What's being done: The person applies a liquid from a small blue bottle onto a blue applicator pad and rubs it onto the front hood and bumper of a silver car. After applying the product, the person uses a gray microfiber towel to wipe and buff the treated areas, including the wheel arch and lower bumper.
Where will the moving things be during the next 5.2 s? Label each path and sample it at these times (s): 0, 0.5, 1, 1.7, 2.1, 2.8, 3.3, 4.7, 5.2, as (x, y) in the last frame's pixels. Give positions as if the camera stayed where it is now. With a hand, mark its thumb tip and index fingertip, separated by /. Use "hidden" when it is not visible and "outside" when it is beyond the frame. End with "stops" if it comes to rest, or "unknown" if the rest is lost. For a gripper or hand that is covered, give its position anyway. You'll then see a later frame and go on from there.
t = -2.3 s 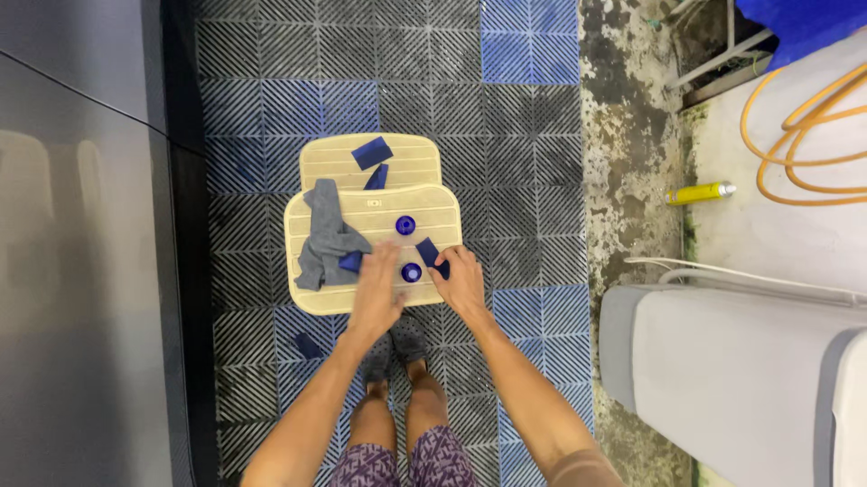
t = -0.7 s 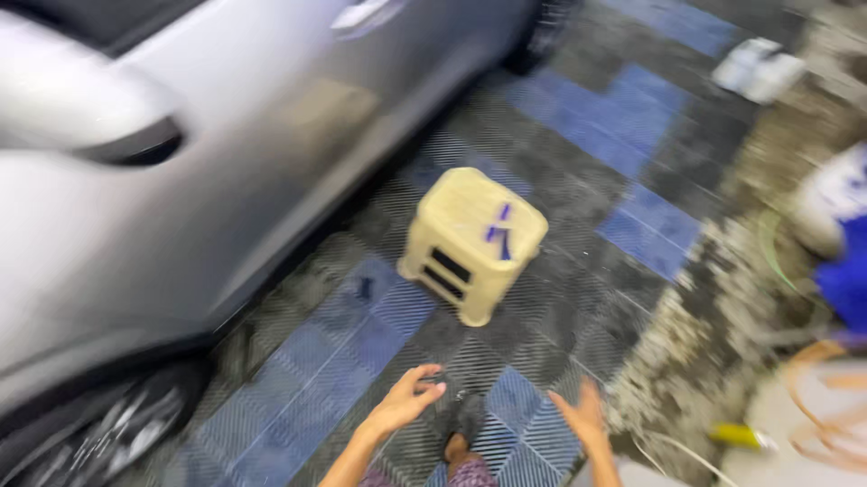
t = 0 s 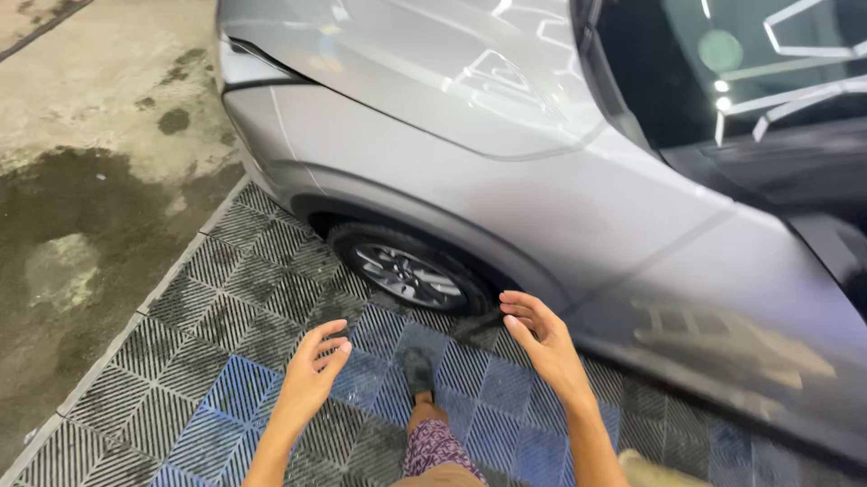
gray microfiber towel: hidden hidden outside outside outside outside outside (341, 64) (327, 96)
left hand: (347, 348)/(342, 326) (251, 149)/(250, 145) (180, 30)/(163, 9) outside unknown
right hand: (509, 321)/(506, 297) (336, 97)/(330, 87) outside outside outside outside (213, 115)/(237, 126) (454, 173)/(477, 147) (467, 207)/(470, 197)

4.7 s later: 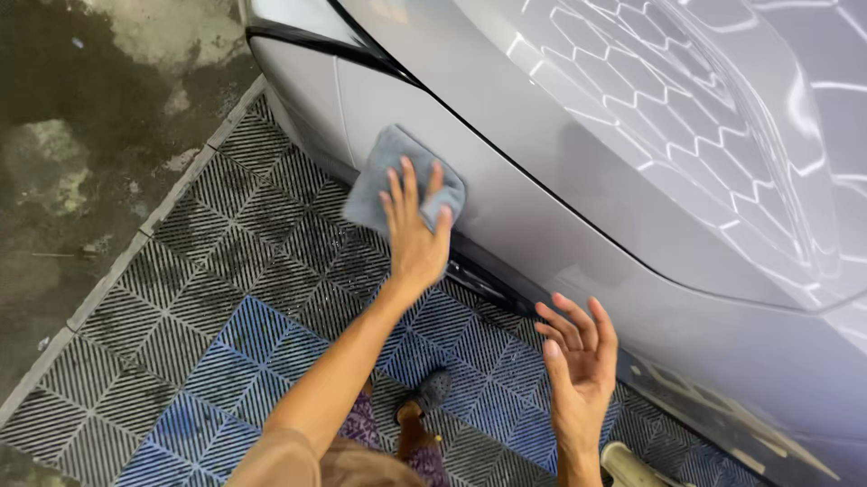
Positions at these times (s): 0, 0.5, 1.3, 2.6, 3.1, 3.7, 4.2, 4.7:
gray microfiber towel: (404, 183) (369, 238) (303, 169) (387, 222) (569, 266) (741, 265) (807, 312) (817, 413)
left hand: (443, 210)/(429, 167) (319, 211)/(293, 191) (391, 150)/(339, 108) (404, 224)/(387, 188) (565, 299)/(559, 248) (764, 338)/(816, 280) (700, 351)/(776, 323) (754, 469)/(818, 448)
right hand: (552, 342)/(592, 297) (550, 362)/(551, 335) (519, 393)/(512, 381) (548, 414)/(539, 407) (534, 422)/(525, 414) (582, 467)/(571, 459) (593, 467)/(583, 457) outside/(690, 459)

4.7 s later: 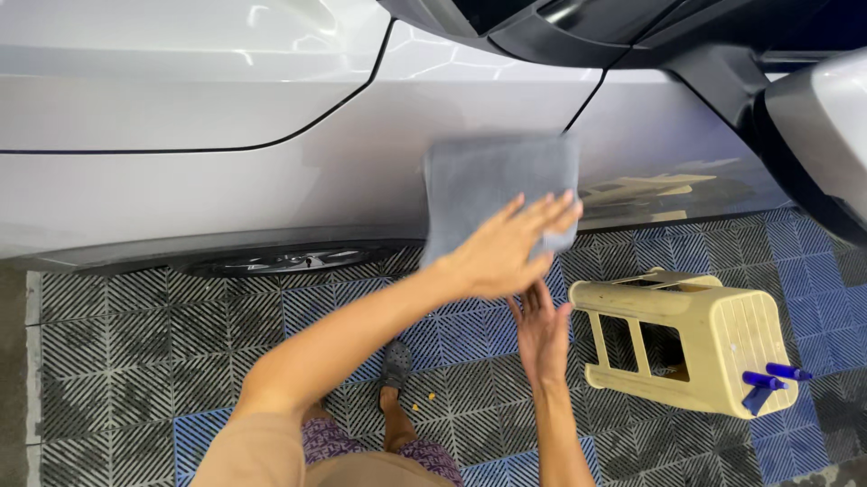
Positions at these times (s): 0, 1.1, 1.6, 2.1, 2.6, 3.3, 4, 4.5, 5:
gray microfiber towel: (499, 196) (552, 105) (548, 142) (585, 169) (436, 90) outside outside outside outside
left hand: (544, 264)/(575, 209) (430, 311)/(411, 226) (418, 272)/(401, 173) (399, 264)/(389, 176) (371, 249)/(366, 168) (199, 214)/(187, 159) outside outside outside
right hand: (567, 307)/(524, 282) (487, 107)/(539, 57) (493, 155)/(538, 104) (543, 162)/(606, 130) (368, 110)/(412, 42) outside outside outside outside

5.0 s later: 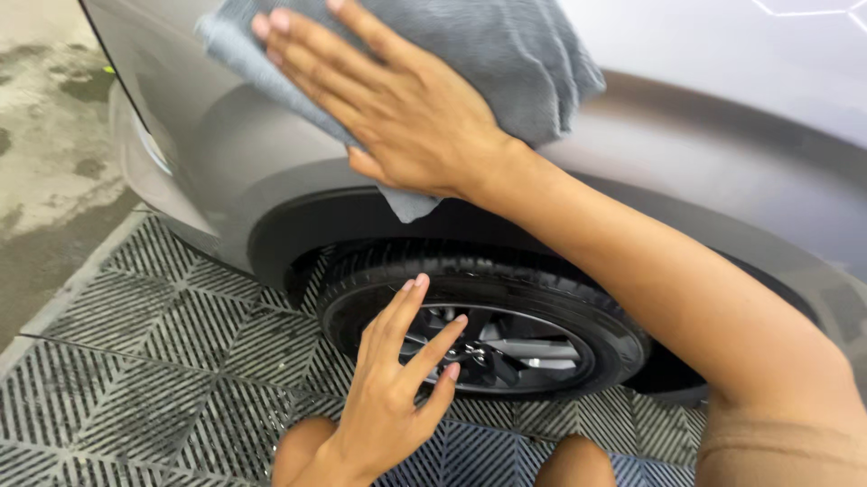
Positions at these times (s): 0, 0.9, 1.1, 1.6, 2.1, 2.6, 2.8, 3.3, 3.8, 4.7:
gray microfiber towel: (420, 68) (452, 151) (436, 179) (456, 190) outside (743, 466) (718, 474) outside (374, 176) outside
left hand: (457, 373)/(465, 322) (436, 395)/(444, 350) (422, 394)/(428, 349) (476, 423)/(489, 381) (561, 471)/(577, 421) (547, 472)/(560, 430) (535, 468)/(547, 429) (543, 446)/(559, 404) (406, 410)/(390, 366) (519, 397)/(521, 352)
right hand: (366, 159)/(299, 59) (393, 219)/(349, 128) (425, 249)/(415, 214) (480, 279)/(448, 227) (785, 407)/(788, 353) (692, 456)/(717, 433) (672, 471)/(699, 446) (764, 342)/(810, 283) (311, 220)/(314, 172) outside

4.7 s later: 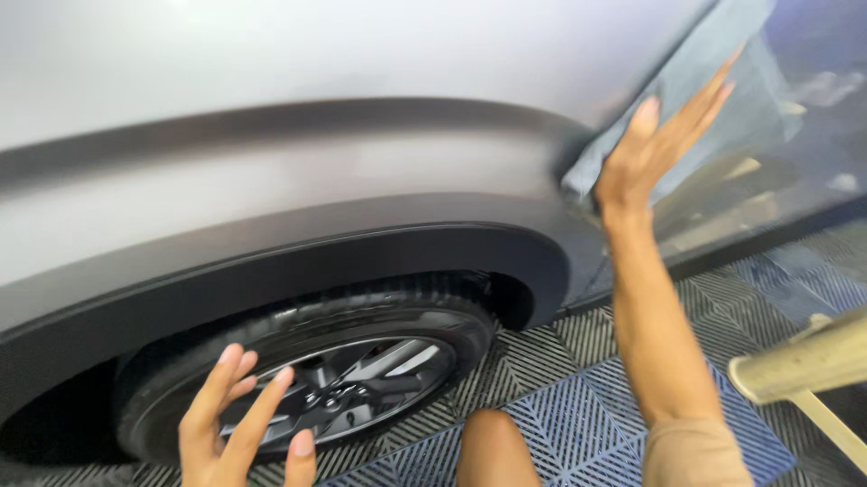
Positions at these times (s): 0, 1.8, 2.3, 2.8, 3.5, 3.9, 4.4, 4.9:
gray microfiber towel: (691, 108) (645, 9) outside outside (660, 75) (397, 73) (85, 183) (605, 201)
left hand: (304, 420)/(279, 375) (328, 382)/(332, 356) (319, 398)/(319, 365) (109, 483)/(94, 449) (209, 421)/(203, 385) (184, 443)/(174, 412) (151, 477)/(138, 447) (361, 441)/(362, 404)
right hand: (631, 110)/(700, 76) (535, 42)/outside outside outside (625, 81)/(688, 71) (314, 190)/(254, 100) (266, 243)/(185, 196) (559, 263)/(554, 230)

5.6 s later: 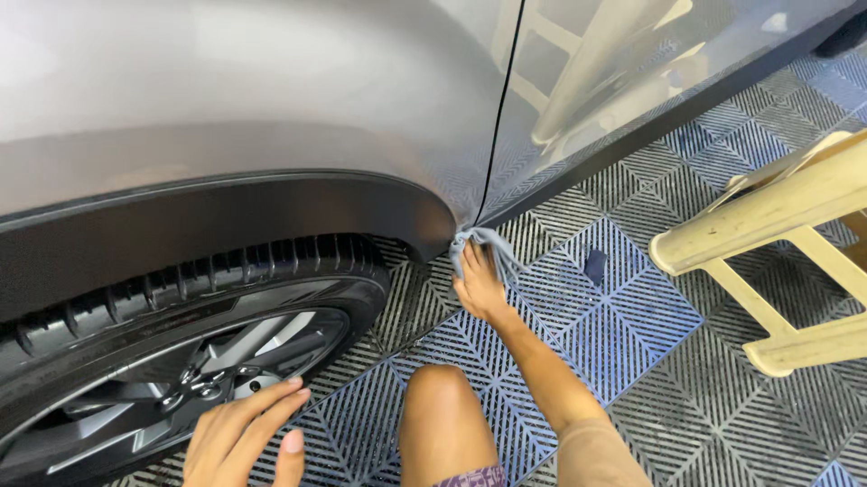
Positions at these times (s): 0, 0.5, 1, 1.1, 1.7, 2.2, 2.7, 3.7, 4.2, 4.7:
gray microfiber towel: (485, 257) (496, 411) (564, 347) (586, 377) outside hidden outside hidden outside hidden
left hand: (298, 422)/(299, 394) (437, 439)/(430, 324) unknown
right hand: (452, 277)/(459, 241) (562, 420)/(485, 360) (816, 380)/(593, 366) (676, 353)/(546, 350) outside unknown

